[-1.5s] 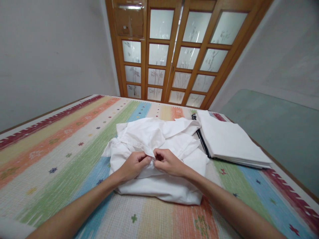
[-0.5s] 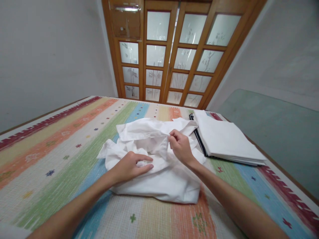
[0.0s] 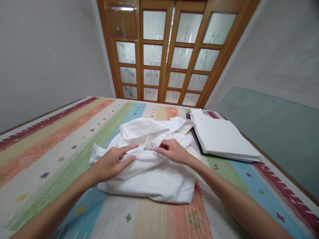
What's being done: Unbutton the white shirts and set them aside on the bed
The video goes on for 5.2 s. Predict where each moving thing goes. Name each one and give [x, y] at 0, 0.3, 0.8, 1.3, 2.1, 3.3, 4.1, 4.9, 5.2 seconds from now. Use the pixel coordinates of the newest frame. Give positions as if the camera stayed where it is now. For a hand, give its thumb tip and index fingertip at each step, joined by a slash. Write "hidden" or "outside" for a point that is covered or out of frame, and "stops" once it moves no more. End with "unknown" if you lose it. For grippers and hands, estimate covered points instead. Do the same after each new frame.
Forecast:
left hand: [135, 157]/[138, 148] [141, 158]/[145, 145] [163, 160]/[161, 156] [163, 158]/[161, 161] [164, 160]/[168, 165] [164, 159]/[157, 168] [163, 164]/[165, 169] [158, 163]/[149, 173] [143, 157]/[136, 166]
right hand: [155, 148]/[161, 153] [158, 155]/[163, 162] [161, 152]/[164, 157] [165, 151]/[169, 158] [161, 157]/[167, 164] [163, 153]/[167, 163] [161, 159]/[166, 165] [179, 133]/[181, 140] [170, 136]/[170, 142]

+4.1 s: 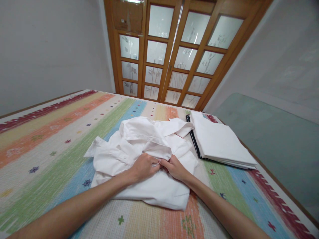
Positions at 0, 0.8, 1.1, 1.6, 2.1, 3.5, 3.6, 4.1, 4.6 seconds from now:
white button-up shirt: [145, 158] [144, 159] [142, 165] [139, 167] stops
left hand: [160, 165]/[161, 170] [156, 164]/[146, 174] [141, 158]/[133, 166] [152, 162]/[147, 166] [160, 157]/[158, 163] [159, 152]/[159, 159] [159, 152]/[159, 158] [159, 152]/[159, 160] [159, 155]/[153, 165]
right hand: [158, 160]/[163, 166] [179, 135]/[180, 142] [170, 137]/[169, 144] [158, 158]/[161, 162] [162, 151]/[166, 156] [158, 156]/[163, 156] [158, 155]/[163, 157] [158, 157]/[162, 160] [161, 159]/[164, 160]

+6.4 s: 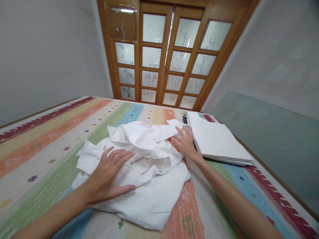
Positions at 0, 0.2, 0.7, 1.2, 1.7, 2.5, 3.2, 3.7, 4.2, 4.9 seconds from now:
white button-up shirt: [139, 169] [138, 169] [142, 161] [134, 159] [82, 131] [71, 131] [64, 136] stops
white button-up shirt: [217, 139] [217, 139] [217, 139] [217, 139] [217, 139] [219, 139] [178, 136] [162, 170] [165, 170] [157, 171]
left hand: [131, 185]/[134, 155] [115, 200]/[115, 154] [130, 175]/[115, 141] [125, 154]/[130, 144] [107, 126]/[90, 128] [93, 125]/[73, 123] [138, 118]/[143, 120] [155, 147]/[155, 142] [157, 142]/[154, 138] [153, 141]/[150, 138]
right hand: [173, 138]/[174, 128] [172, 136]/[175, 125] [153, 136]/[149, 140] [132, 160]/[130, 157] [190, 141]/[194, 134] [205, 139]/[203, 139] [218, 106]/[212, 110] [164, 136]/[165, 139] [159, 144]/[162, 148] [158, 143]/[156, 145]

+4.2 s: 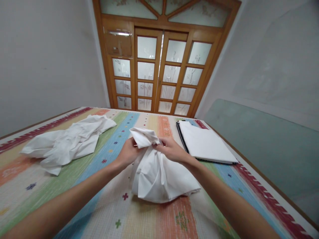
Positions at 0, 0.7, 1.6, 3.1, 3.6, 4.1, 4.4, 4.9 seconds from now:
white button-up shirt: [159, 169] [150, 171] [158, 170] [136, 154] [136, 167] [137, 169] [139, 166] [139, 157]
left hand: [150, 144]/[148, 141] [146, 143]/[144, 141] [140, 142]/[148, 139] [94, 134]/[86, 138] [149, 144]/[147, 125] [163, 152]/[168, 132] [161, 127]/[159, 121] [142, 98]/[137, 96]
right hand: [152, 145]/[155, 150] [150, 143]/[149, 146] [169, 131]/[172, 133] [199, 120]/[202, 113] [171, 132]/[167, 125] [174, 144]/[168, 140] [182, 129]/[180, 123] [170, 146]/[165, 147]

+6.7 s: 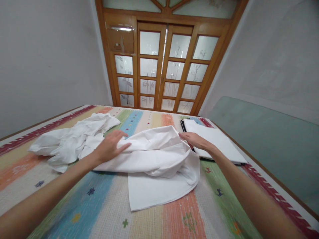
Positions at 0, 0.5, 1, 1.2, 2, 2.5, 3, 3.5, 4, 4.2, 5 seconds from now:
white button-up shirt: [156, 161] [158, 159] [163, 160] [162, 161] [161, 161] [158, 162] [157, 164] [157, 164] [156, 164] [156, 164] [156, 160]
left hand: [128, 144]/[127, 138] [143, 164]/[144, 169] [123, 153]/[126, 155] [127, 135]/[131, 134] [133, 136]/[132, 138] [132, 136]/[134, 137] [135, 137]/[135, 137] [134, 135]/[133, 137] [132, 133]/[132, 134] [132, 132]/[131, 134] [135, 131]/[133, 133]
right hand: [178, 135]/[181, 143] [192, 125]/[191, 128] unknown

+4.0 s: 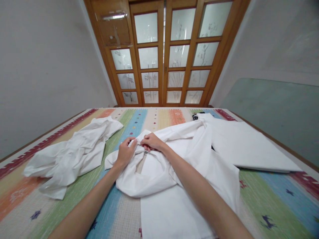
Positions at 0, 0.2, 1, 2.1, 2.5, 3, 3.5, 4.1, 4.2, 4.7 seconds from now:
white button-up shirt: [169, 177] [169, 177] [168, 175] [158, 183] [159, 182] [159, 182] [159, 181] [160, 178] stops
left hand: [136, 140]/[136, 140] [136, 140]/[136, 140] [139, 139]/[137, 141] [111, 120]/[110, 129] [120, 137]/[125, 133] [132, 140]/[128, 146] [132, 136]/[131, 142] [135, 137]/[135, 141] [136, 137]/[134, 141] [140, 140]/[138, 142]
right hand: [140, 143]/[142, 146] [140, 144]/[143, 147] [158, 117]/[158, 120] [131, 137]/[133, 147] [131, 130]/[133, 137] [132, 129]/[135, 135] [132, 134]/[134, 134] [137, 134]/[139, 134] [137, 134]/[140, 134] [140, 138]/[142, 134]

